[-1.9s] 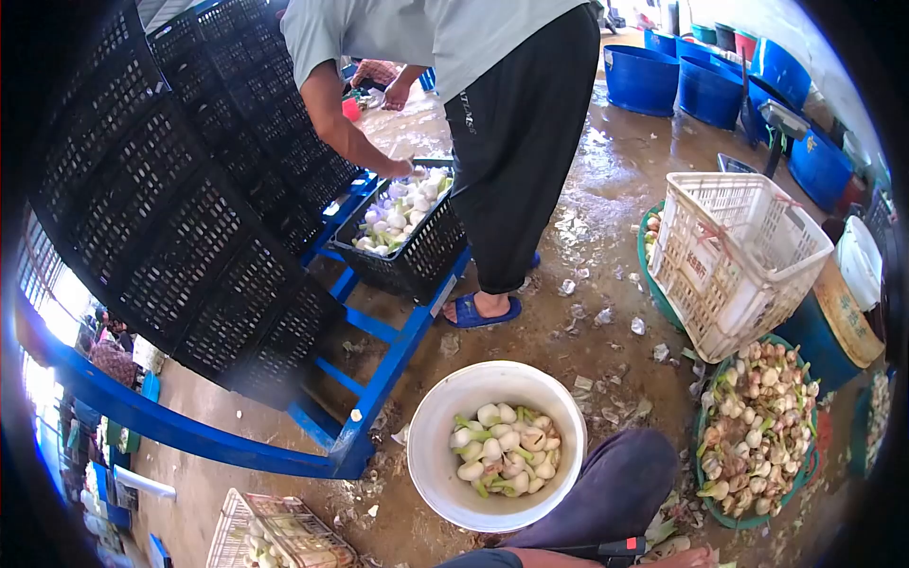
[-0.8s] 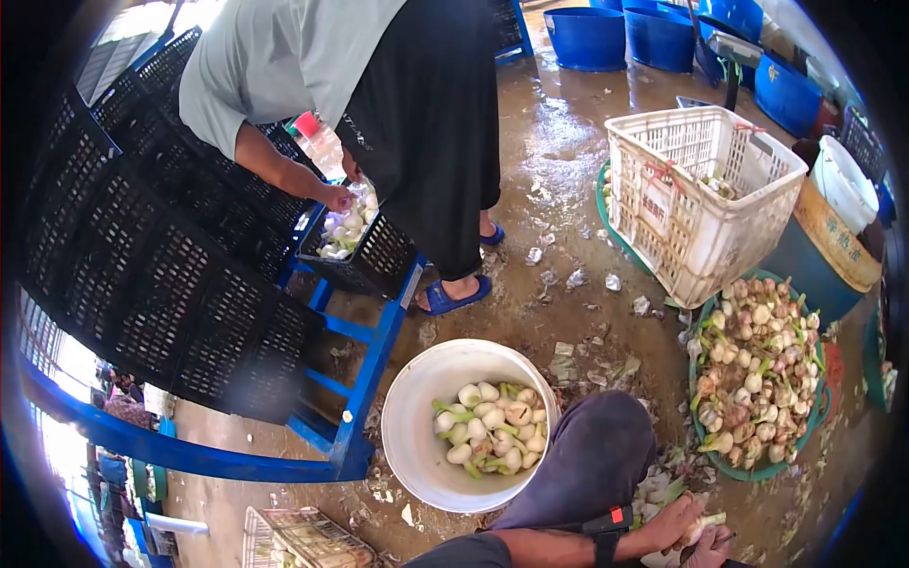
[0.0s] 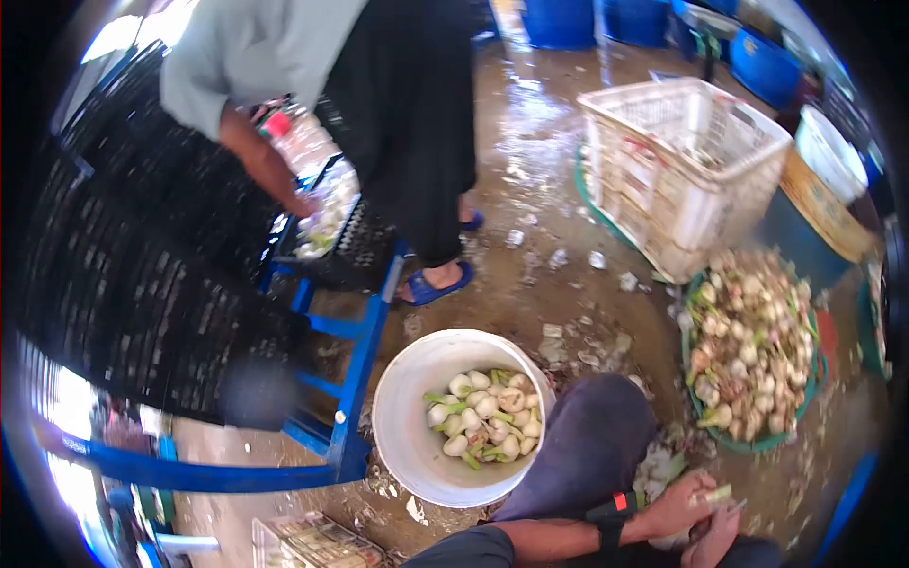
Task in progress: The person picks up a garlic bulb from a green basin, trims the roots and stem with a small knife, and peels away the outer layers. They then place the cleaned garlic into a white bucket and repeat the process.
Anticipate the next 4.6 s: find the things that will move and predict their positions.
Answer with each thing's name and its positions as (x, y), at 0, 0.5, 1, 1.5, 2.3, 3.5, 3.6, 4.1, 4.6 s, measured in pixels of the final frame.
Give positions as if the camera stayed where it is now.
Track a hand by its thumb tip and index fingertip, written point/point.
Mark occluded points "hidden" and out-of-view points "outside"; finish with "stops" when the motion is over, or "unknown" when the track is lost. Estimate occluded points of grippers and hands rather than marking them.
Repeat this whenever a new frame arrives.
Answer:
small metal knife: (736, 507) (727, 537) (735, 531) (739, 530) (729, 512) hidden hidden hidden (723, 529)
garlic bulb with pale green stem: (706, 498) (696, 504) (696, 509) (701, 500) (698, 503) (714, 503) (714, 505) (708, 523) (718, 506)
left hand: (709, 496)/(712, 483) (699, 479)/(709, 488) (705, 481)/(708, 498) (710, 472)/(717, 481) (698, 469)/(702, 488) (711, 500)/(700, 504) (713, 507)/(699, 519) (707, 532)/(712, 528) (711, 487)/(711, 490)
right hand: (728, 498)/(725, 495) (760, 519)/(747, 503) (731, 521)/(730, 521) (736, 519)/(733, 522) (719, 502)/(712, 507) (727, 513)/(731, 515) (721, 515)/(728, 514) (732, 505)/(729, 500) (713, 517)/(727, 513)

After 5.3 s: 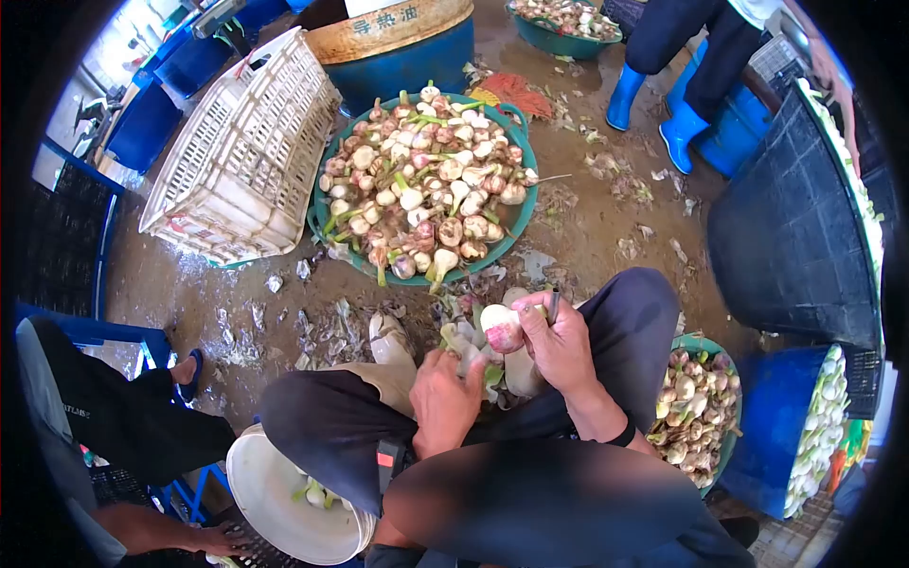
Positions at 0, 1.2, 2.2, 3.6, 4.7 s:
small metal knife: (552, 307) hidden (437, 150) (447, 377) (474, 351)
garlic bulb with pale green stem: (501, 328) (364, 386) hidden hidden hidden
left hand: (480, 358)/(458, 364) (485, 383)/(475, 373) (425, 364)/(427, 360) (431, 342)/(452, 331) (414, 353)/(441, 356)
right hand: (524, 306)/(517, 309) (389, 383)/(383, 368) (443, 164)/(448, 160) (447, 393)/(426, 320) (449, 358)/(457, 356)

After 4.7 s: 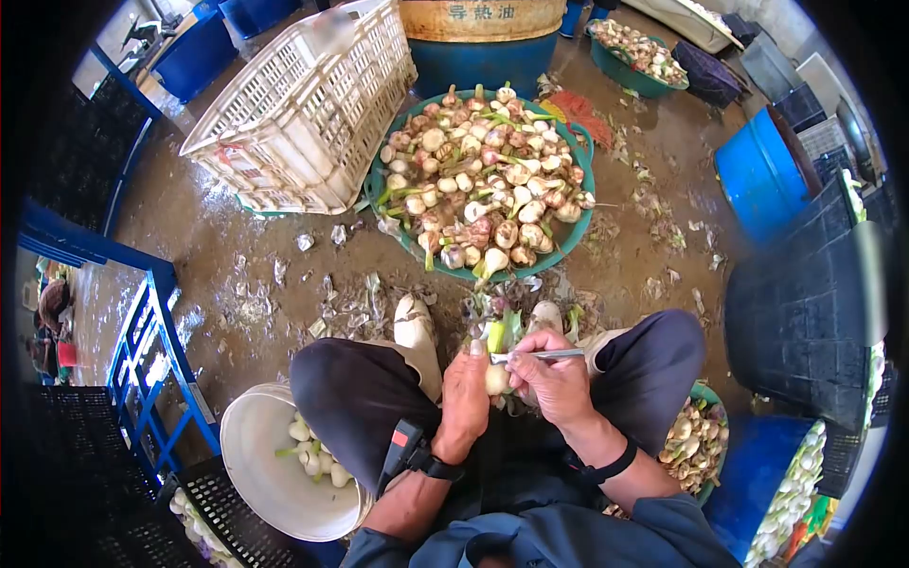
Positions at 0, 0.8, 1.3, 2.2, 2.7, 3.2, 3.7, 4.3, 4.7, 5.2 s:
small metal knife: (540, 355) (539, 342) (538, 336) hidden hidden hidden hidden (578, 324) (538, 316) (583, 200)
garlic bulb with long green stem: (496, 375) (488, 376) (502, 370) (507, 377) (517, 379) (515, 372) (508, 376) (537, 348) (464, 372) hidden
left hand: (473, 345)/(495, 353) (455, 350)/(477, 351) (487, 357)/(501, 355) (489, 358)/(501, 348) (522, 376)/(528, 370) (508, 368)/(514, 353) (479, 362)/(509, 339) (509, 369)/(511, 344) (530, 378)/(522, 362) (531, 393)/(527, 374)
right hand: (517, 357)/(520, 356) (497, 364)/(501, 368) (518, 349)/(518, 356) (519, 366)/(519, 357) (529, 348)/(537, 343) (548, 342)/(552, 331) (535, 372)/(546, 365) (546, 337)/(546, 329) (486, 362)/(478, 345) (551, 217)/(550, 227)

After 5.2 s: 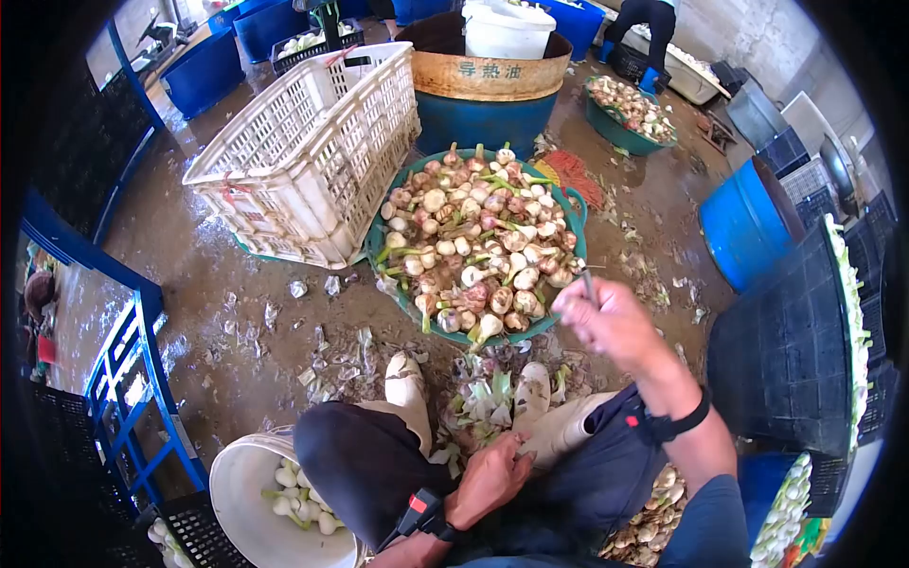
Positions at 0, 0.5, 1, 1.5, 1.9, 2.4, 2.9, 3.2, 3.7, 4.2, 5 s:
small metal knife: (589, 288) (532, 204) (471, 174) hidden hidden hidden (562, 417) (565, 414) (552, 419) (567, 414) (552, 424)
garlic bulb with white stem: hidden hidden hidden (422, 215) (505, 329) (527, 436) (514, 434) (513, 442) (508, 443) (503, 445) (512, 438)
left hand: (528, 456)/(525, 439) (528, 430)/(523, 421) (513, 399)/(509, 391) (511, 396)/(504, 405) (517, 407)/(517, 398) (543, 451)/(542, 432) (508, 425)/(520, 426) (493, 423)/(518, 422) (483, 420)/(511, 421) (466, 420)/(496, 420) (483, 418)/(501, 418)
right hand: (560, 304)/(558, 312) (527, 215)/(535, 218) (467, 184)/(472, 181) (430, 223)/(426, 206) (519, 341)/(504, 319) (538, 459)/(535, 424) (553, 410)/(548, 421) (542, 420)/(544, 422) (528, 427)/(528, 428) (540, 420)/(540, 419) (520, 427)/(523, 439)

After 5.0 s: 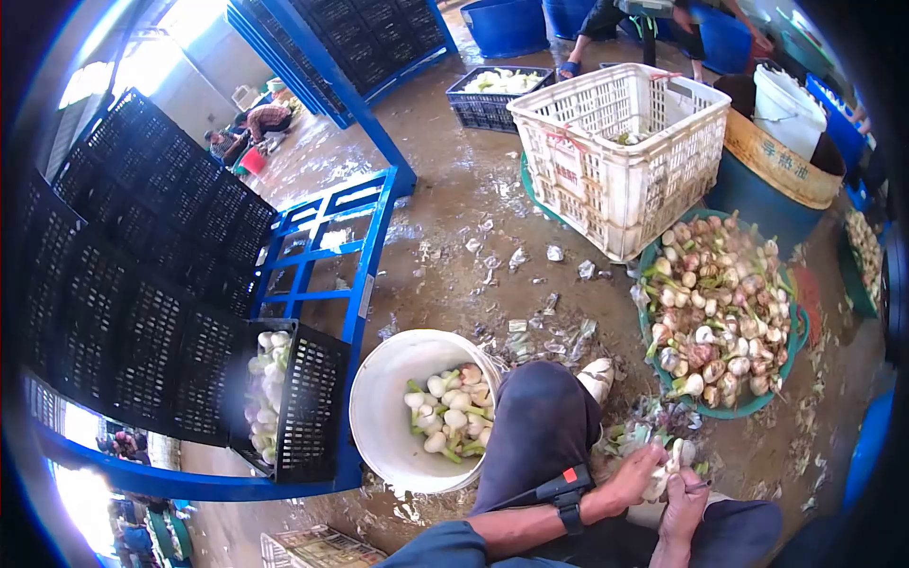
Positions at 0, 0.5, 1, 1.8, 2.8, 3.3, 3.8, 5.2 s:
small metal knife: (696, 487) (702, 493) (716, 486) (718, 473) (718, 451) (715, 479) (711, 483) hidden
garlic bulb with white stem: (660, 479) (665, 474) (681, 486) (680, 491) (681, 491) (702, 466) (705, 490) (523, 473)
left hand: (656, 448)/(663, 459) (671, 467)/(670, 459) (674, 469)/(677, 475) (682, 482)/(686, 480) (674, 506)/(694, 465) (673, 496)/(692, 445) (683, 491)/(690, 479) (644, 520)/(651, 513)
right hand: (675, 473)/(667, 485) (691, 469)/(681, 477) (696, 476)/(691, 464) (700, 471)/(696, 465) (707, 460)/(716, 452) (692, 479)/(706, 473) (704, 511)/(708, 493) (675, 440)/(680, 451)

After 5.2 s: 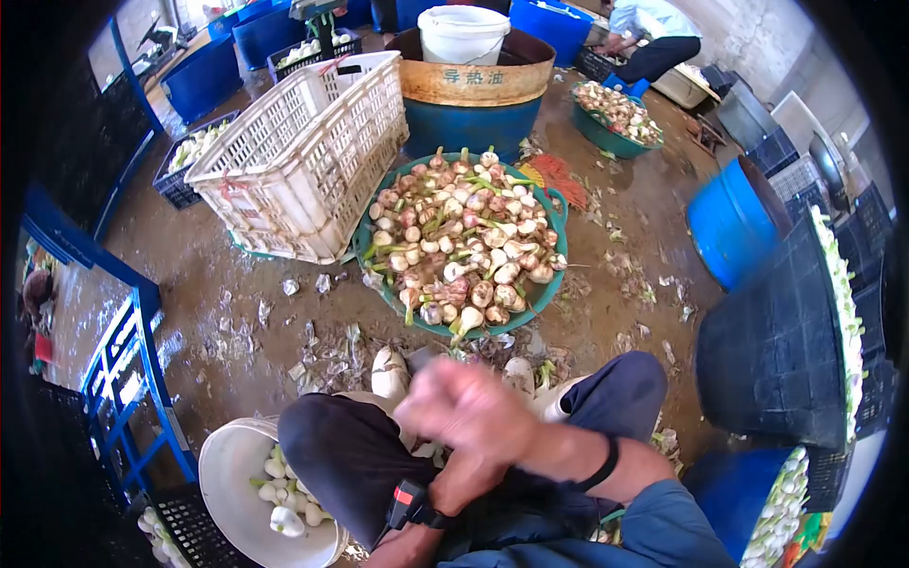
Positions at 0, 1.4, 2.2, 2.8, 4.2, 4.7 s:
brown-skinned garlic bulb: hidden (487, 313) (484, 420) (474, 414) (490, 421) (482, 436)
left hand: (511, 457)/(513, 446) (489, 407)/(487, 394) (518, 436)/(472, 400) (495, 424)/(467, 401) (503, 432)/(488, 407) (455, 411)/(481, 414)
right hand: (410, 408)/(428, 413) (496, 330)/(489, 297) (509, 403)/(511, 402) (515, 405)/(518, 401) (496, 404)/(496, 399) (501, 424)/(505, 423)

